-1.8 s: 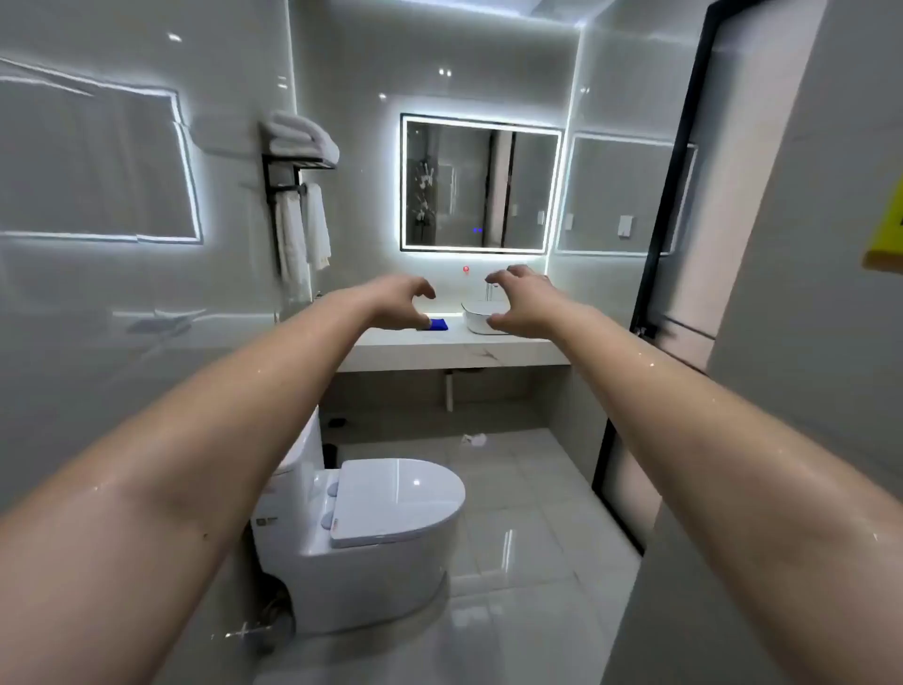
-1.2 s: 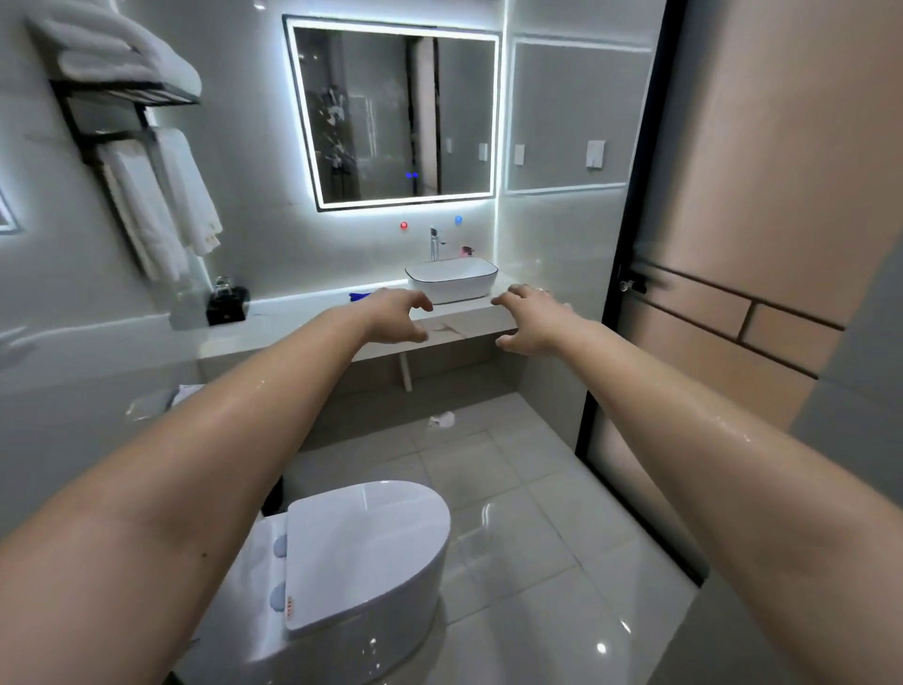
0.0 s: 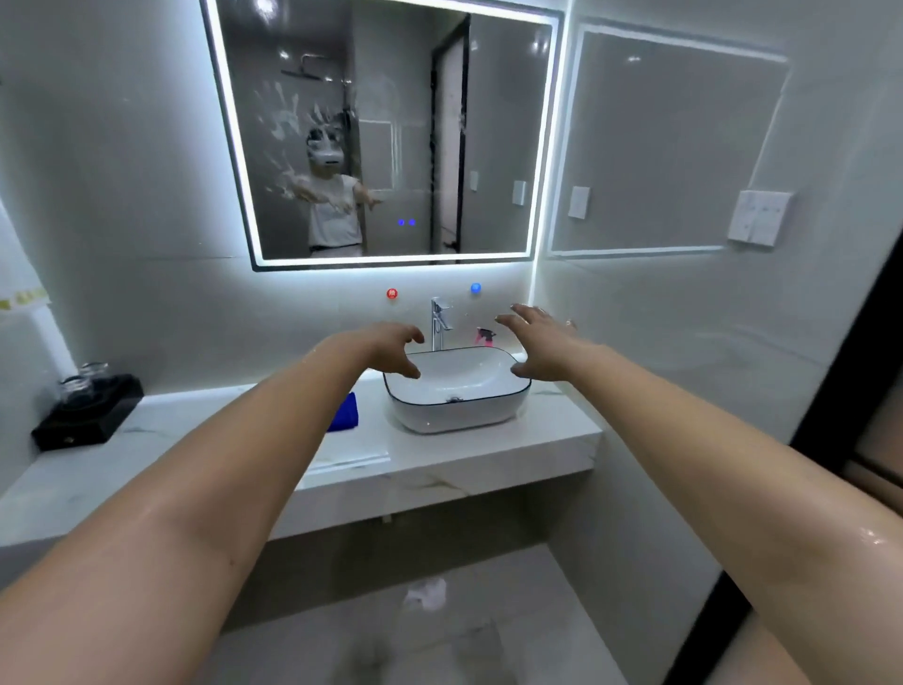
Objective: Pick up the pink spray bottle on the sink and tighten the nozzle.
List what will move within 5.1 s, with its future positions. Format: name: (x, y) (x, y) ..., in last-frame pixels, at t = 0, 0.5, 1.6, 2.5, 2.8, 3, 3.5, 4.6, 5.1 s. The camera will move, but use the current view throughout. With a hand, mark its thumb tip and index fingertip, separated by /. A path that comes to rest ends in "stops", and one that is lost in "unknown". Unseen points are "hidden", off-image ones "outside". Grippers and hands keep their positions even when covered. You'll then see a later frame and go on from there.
pink spray bottle: (485, 340) (485, 340) (485, 340) (487, 339) (488, 321) (490, 291) (458, 271) (419, 287) (411, 282)
left hand: (418, 372)/(421, 337) (444, 326)/(443, 308) (458, 291)/(461, 281) (477, 339)/(466, 330) (481, 322)/(470, 311) (479, 296)/(472, 284) (446, 248)/(444, 246) (402, 258)/(401, 260) (396, 254)/(395, 250)
right hand: (518, 365)/(500, 313) (510, 320)/(500, 288) (481, 304)/(478, 287) (489, 332)/(479, 334) (490, 314)/(481, 313) (487, 283)/(479, 279) (448, 251)/(447, 248) (413, 268)/(410, 265) (407, 264)/(405, 259)

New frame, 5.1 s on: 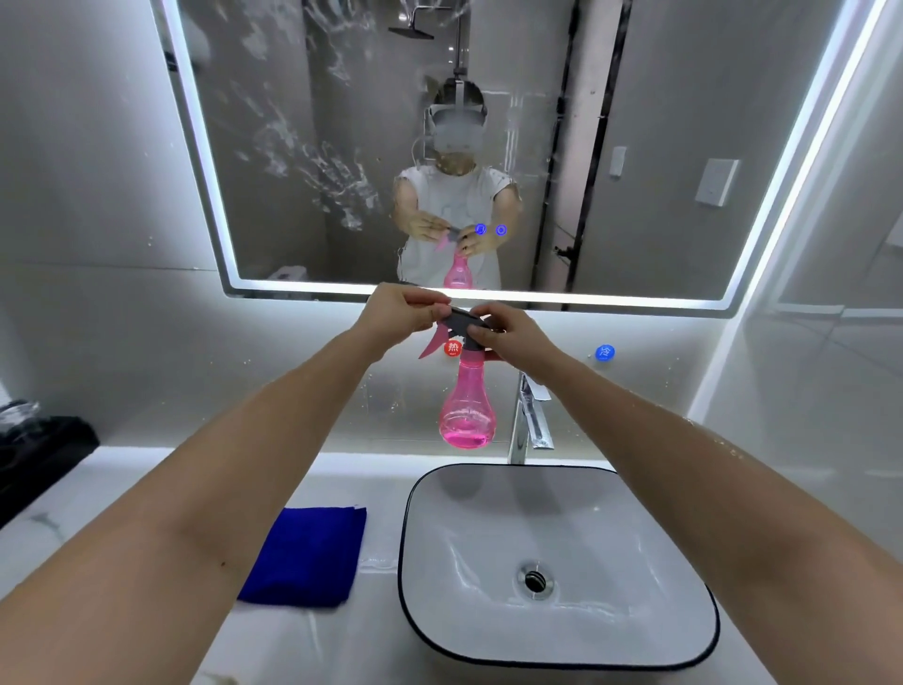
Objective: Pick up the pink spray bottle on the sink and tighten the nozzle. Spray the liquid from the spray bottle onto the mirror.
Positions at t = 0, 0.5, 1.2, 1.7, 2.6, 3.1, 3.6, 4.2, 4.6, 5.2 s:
pink spray bottle: (468, 386) (461, 397) (457, 399) (456, 397) (433, 398) (437, 404) (442, 406) (455, 368) (459, 347) (429, 126)
left hand: (446, 310)/(446, 299) (436, 316)/(438, 319) (437, 313)/(438, 312) (429, 326)/(428, 304) (405, 304)/(406, 318) (409, 323)/(408, 319) (415, 330)/(414, 324) (427, 314)/(431, 313) (439, 287)/(422, 278) (447, 186)/(415, 127)
right hand: (470, 332)/(467, 320) (463, 342)/(459, 329) (462, 343)/(462, 332) (459, 345)/(457, 334) (436, 344)/(435, 333) (440, 348)/(438, 337) (444, 352)/(443, 340) (447, 310)/(449, 295) (448, 292)/(451, 291) (412, 10)/(404, 62)

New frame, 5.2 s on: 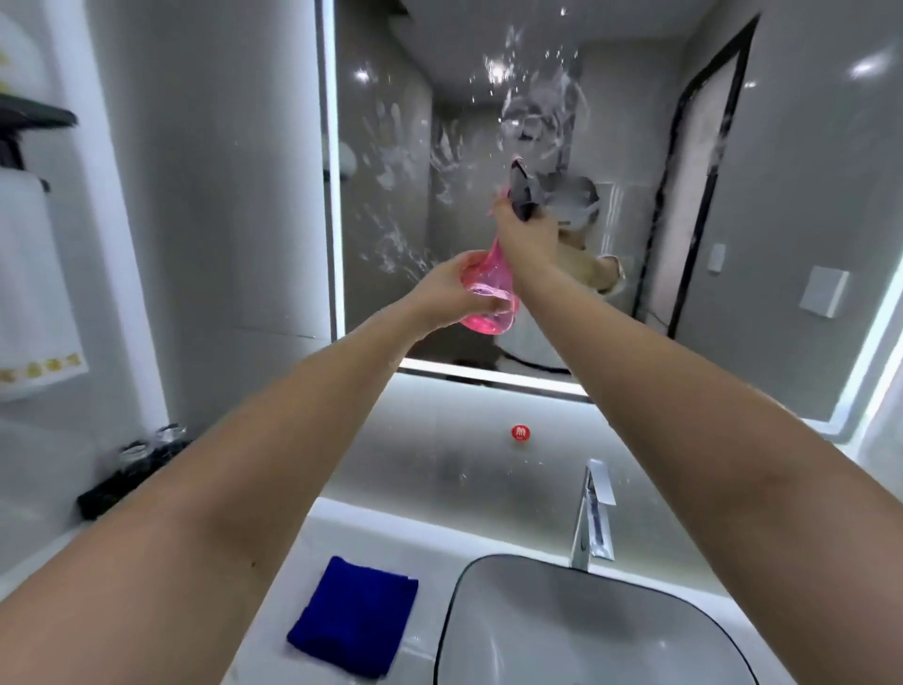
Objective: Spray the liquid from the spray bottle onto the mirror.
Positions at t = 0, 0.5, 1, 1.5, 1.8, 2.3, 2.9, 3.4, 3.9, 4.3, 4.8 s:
pink spray bottle: (498, 268) (401, 195) (305, 187) (311, 201) (335, 203) (411, 207) (537, 209) (662, 214) (705, 202) (818, 220) outside
left hand: (512, 309)/(493, 260) (406, 247)/(408, 197) (305, 224)/(320, 182) (308, 237)/(328, 196) (330, 234)/(348, 196) (414, 233)/(417, 190) (540, 218)/(539, 196) (665, 229)/(658, 204) (708, 214)/(700, 190) (835, 234)/(810, 206) outside
right hand: (495, 185)/(486, 217) (392, 154)/(381, 146) (302, 137)/(289, 134) (316, 155)/(301, 152) (344, 156)/(332, 151) (418, 153)/(412, 148) (549, 143)/(546, 140) (677, 149)/(674, 144) (722, 133)/(729, 126) (865, 135)/(857, 126) outside

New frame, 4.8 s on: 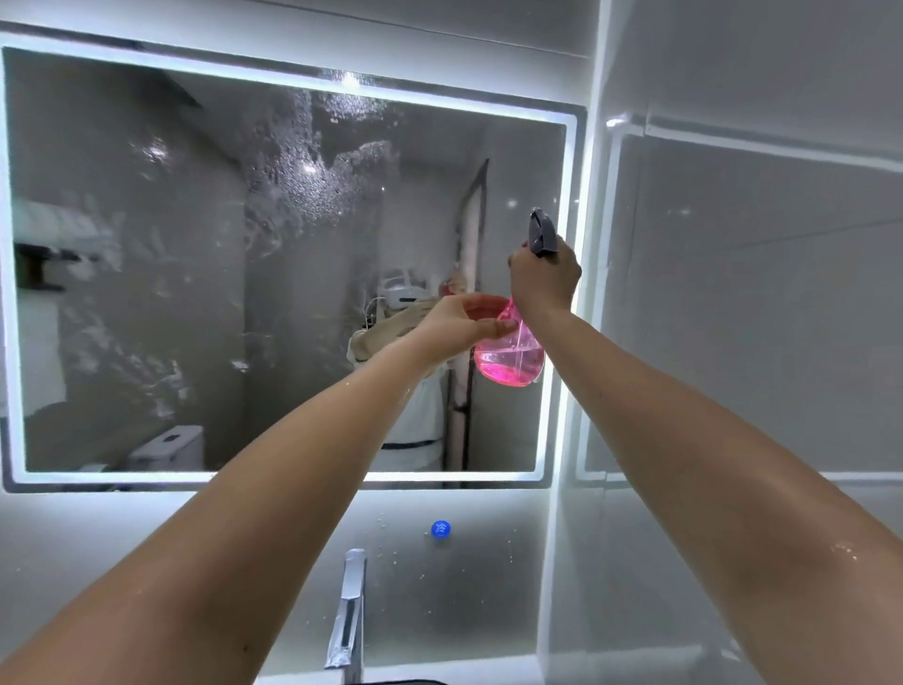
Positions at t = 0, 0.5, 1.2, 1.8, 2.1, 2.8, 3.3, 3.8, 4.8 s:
pink spray bottle: (516, 319) (545, 376) (531, 493) (386, 457) (298, 452) (71, 438) outside outside outside
left hand: (514, 333)/(508, 307) (544, 390)/(536, 364) (527, 509)/(527, 482) (380, 473)/(386, 444) (291, 468)/(303, 443) (54, 454)/(79, 425) outside outside outside
right hand: (526, 258)/(521, 258) (558, 315)/(554, 317) (535, 433)/(532, 436) (386, 392)/(387, 400) (307, 388)/(301, 396) (73, 371)/(67, 369) outside outside outside

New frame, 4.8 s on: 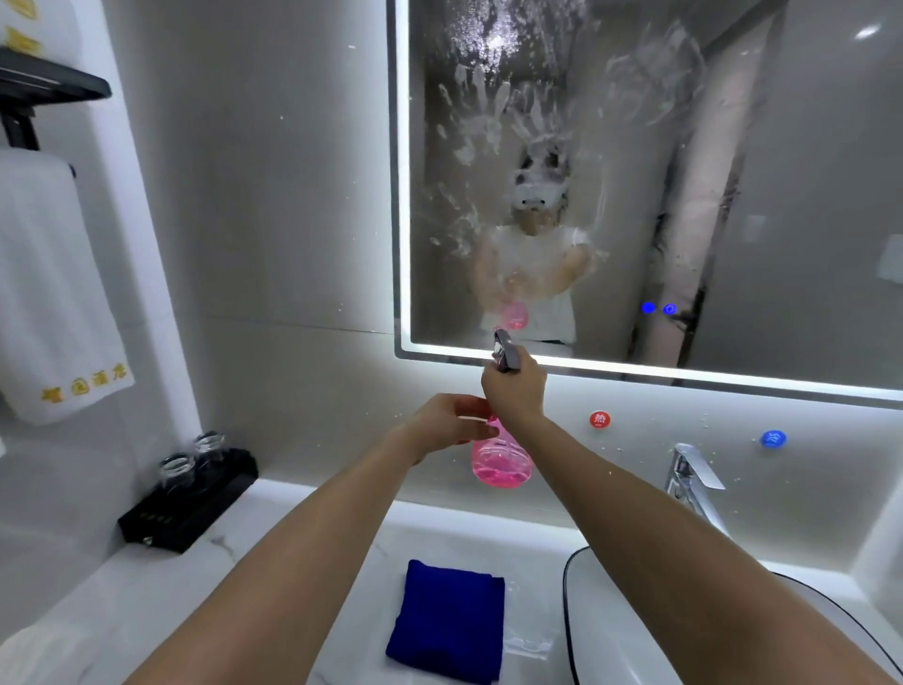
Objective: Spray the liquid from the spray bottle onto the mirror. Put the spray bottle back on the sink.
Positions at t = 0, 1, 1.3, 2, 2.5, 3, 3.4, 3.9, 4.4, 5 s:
pink spray bottle: (502, 427) (767, 444) (829, 437) outside outside outside outside outside outside outside
left hand: (494, 429)/(497, 411) (755, 450)/(752, 429) (822, 436)/(823, 420) outside outside outside outside outside/(890, 454) outside/(897, 448) outside/(894, 431)
right hand: (498, 370)/(496, 370) (761, 387)/(774, 387) (829, 373)/(839, 376) outside outside outside outside outside outside outside

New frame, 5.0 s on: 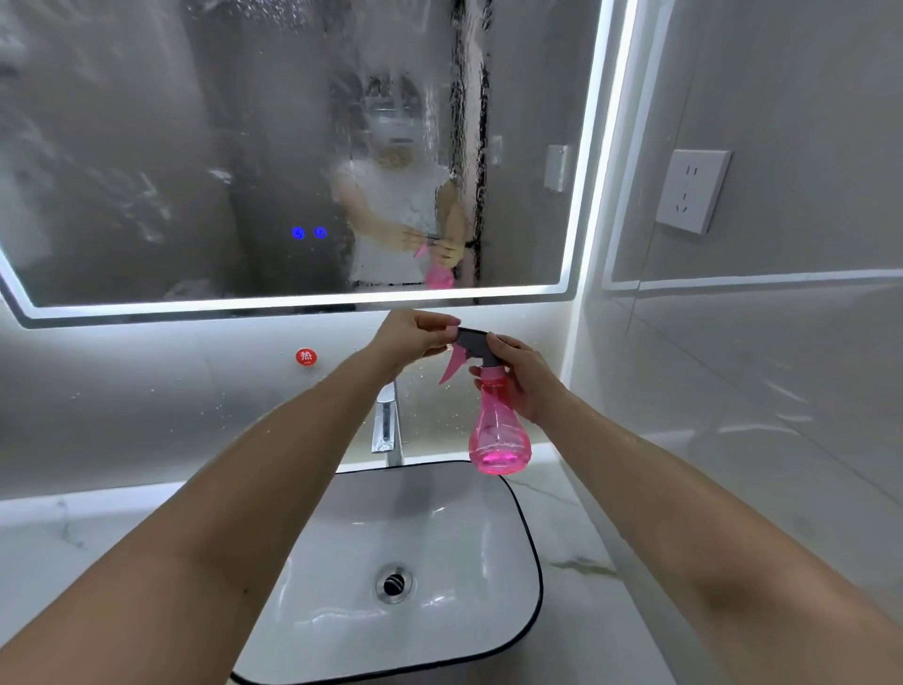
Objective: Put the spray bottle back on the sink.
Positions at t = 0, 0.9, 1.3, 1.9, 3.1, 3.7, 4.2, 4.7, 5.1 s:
pink spray bottle: (497, 408) (525, 418) (519, 438) (481, 416) (485, 376) (489, 396) (491, 412) (494, 446) (493, 457)
left hand: (454, 334)/(455, 323) (492, 334)/(491, 343) (498, 360)/(494, 367) (492, 423)/(495, 413) (498, 374)/(496, 368) (489, 374)/(484, 365) (484, 397)/(482, 386) (479, 428)/(474, 419) (457, 431)/(458, 432)
right hand: (483, 339)/(474, 343) (518, 350)/(509, 350) (518, 382)/(520, 378) (477, 385)/(472, 382) (482, 353)/(477, 353) (468, 385)/(472, 382) (493, 399)/(514, 396) (500, 440)/(503, 429) (508, 451)/(507, 438)

